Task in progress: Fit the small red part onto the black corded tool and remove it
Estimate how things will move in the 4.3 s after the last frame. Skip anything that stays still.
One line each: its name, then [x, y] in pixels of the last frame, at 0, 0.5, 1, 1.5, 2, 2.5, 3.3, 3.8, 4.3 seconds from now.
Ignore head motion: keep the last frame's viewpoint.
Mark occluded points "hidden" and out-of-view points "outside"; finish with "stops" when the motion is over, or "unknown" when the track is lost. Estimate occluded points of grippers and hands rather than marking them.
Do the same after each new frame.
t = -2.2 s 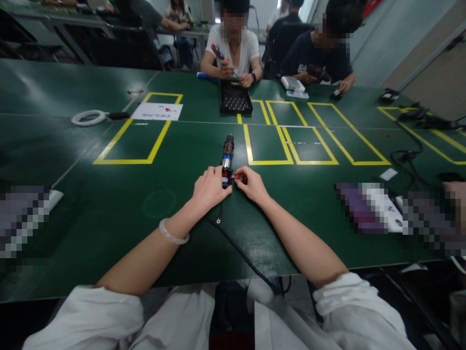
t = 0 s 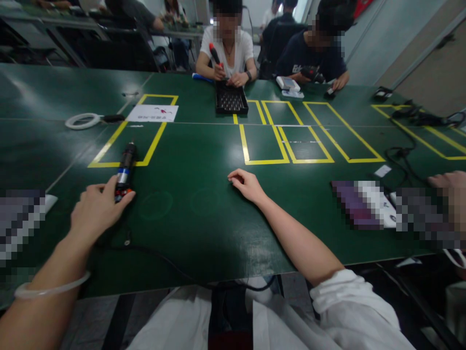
black corded electric screwdriver: [125, 176] [111, 176] [91, 177] stops
small red part: [128, 192] [129, 182] [130, 171] [230, 178] stops

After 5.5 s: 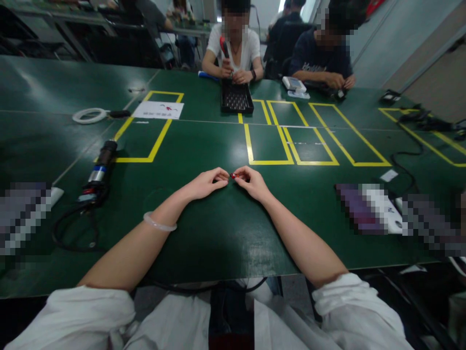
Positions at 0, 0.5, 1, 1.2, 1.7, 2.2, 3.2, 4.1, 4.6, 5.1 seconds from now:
black corded electric screwdriver: [99, 173] [99, 173] [122, 167] [128, 165] [215, 159] [228, 161] [229, 158] hidden hidden [81, 182]
small red part: [234, 176] [233, 174] [233, 176] [232, 175] [235, 175] [235, 176] [232, 175] hidden hidden [106, 178]

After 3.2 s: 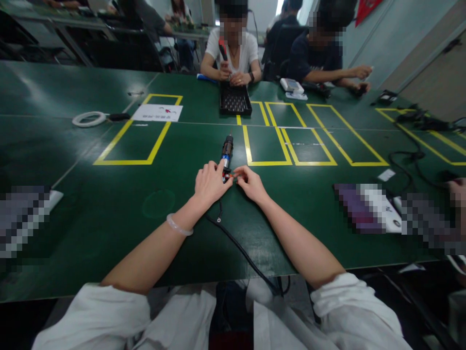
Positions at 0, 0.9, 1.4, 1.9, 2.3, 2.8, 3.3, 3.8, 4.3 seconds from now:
black corded electric screwdriver: [226, 159] hidden hidden [80, 185] stops
small red part: [231, 176] hidden hidden [105, 180] [221, 178] [234, 175] stops

